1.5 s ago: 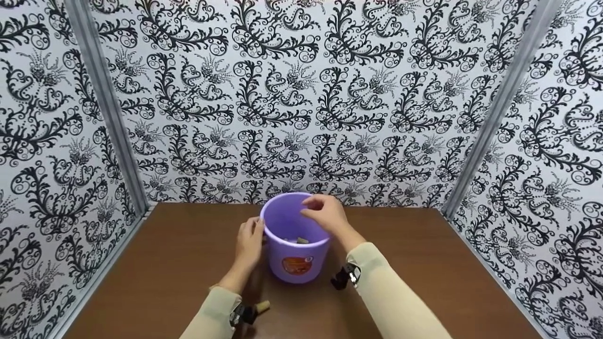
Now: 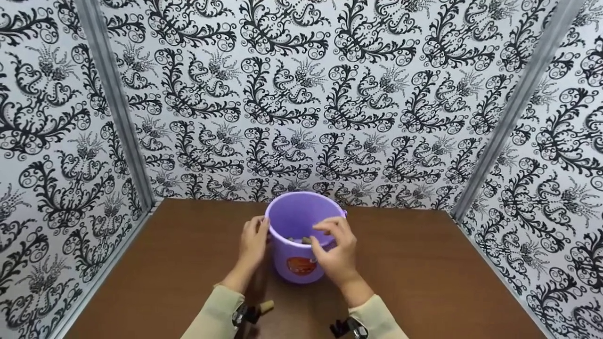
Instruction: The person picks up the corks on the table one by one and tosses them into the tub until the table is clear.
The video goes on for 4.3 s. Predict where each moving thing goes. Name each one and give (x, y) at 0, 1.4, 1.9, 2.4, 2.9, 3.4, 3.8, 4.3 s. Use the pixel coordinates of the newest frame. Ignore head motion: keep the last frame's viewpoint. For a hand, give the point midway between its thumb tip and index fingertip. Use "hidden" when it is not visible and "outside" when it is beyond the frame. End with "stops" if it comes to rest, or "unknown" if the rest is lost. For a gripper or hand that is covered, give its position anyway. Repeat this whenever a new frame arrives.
right hand: (314, 236) (273, 295) (273, 298) (285, 278) (338, 224) (345, 214) stops

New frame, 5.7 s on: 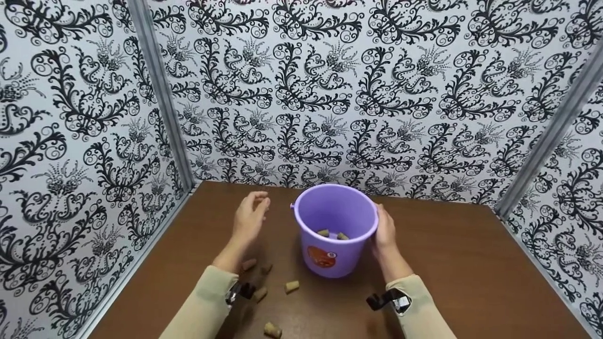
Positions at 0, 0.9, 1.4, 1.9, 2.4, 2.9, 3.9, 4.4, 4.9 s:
left hand: (269, 200) (281, 261) (284, 288) (287, 314) (284, 328) stops

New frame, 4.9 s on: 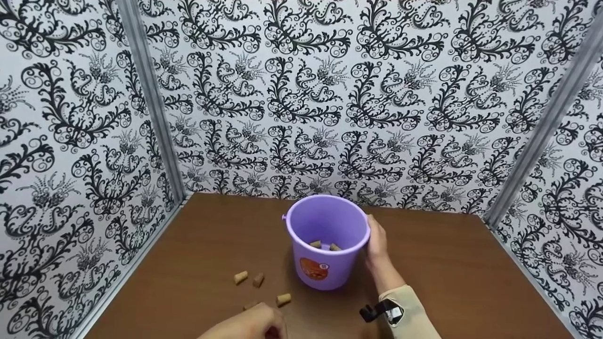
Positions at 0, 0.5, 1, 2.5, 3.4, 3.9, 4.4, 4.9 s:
tan cork: hidden hidden (291, 281) (316, 221) (331, 207) hidden hidden hidden

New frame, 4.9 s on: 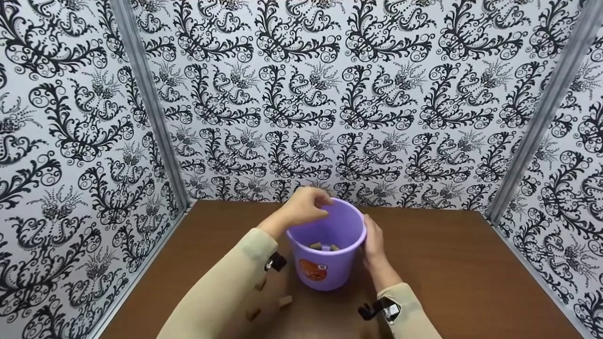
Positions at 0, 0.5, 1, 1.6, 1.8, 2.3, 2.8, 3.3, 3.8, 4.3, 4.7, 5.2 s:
left hand: (331, 213) (326, 227) (311, 244) (295, 257) (292, 261) (296, 278) (302, 284) (302, 291) (300, 296) (295, 301) (290, 305) (290, 305)

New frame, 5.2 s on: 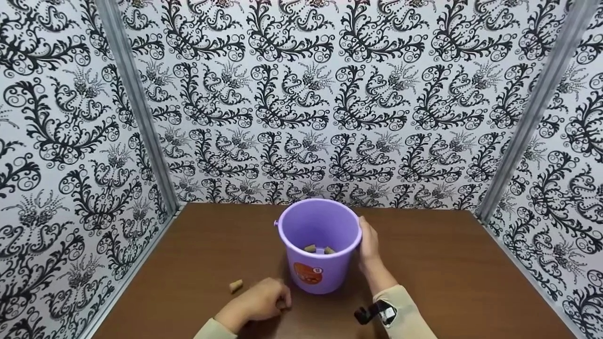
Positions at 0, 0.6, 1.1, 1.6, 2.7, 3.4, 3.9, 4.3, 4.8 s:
tan cork: (281, 304) (281, 305) (281, 304) (281, 302) (277, 284) (266, 269) (264, 258) (265, 249) (278, 236)
left hand: (285, 310) (285, 310) (286, 310) (285, 309) (281, 292) (270, 279) (267, 267) (268, 257) (282, 244)

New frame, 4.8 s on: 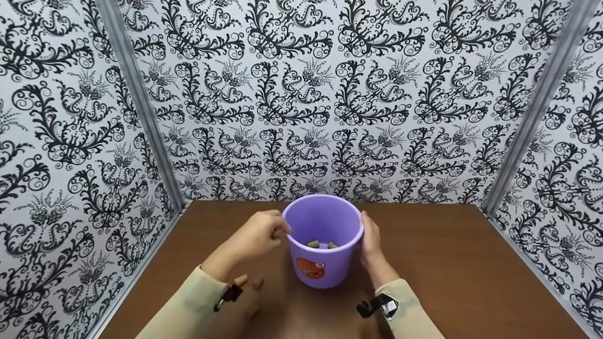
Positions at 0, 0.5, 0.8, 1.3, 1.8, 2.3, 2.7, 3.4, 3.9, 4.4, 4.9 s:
tan cork: (279, 232) (295, 230) (301, 227) (312, 221) (315, 211) (316, 209) (318, 209) hidden hidden hidden hidden
left hand: (284, 240) (295, 239) (304, 235) (315, 228) (319, 218) (319, 216) (323, 217) (321, 221) (307, 223) (291, 232) (282, 240)

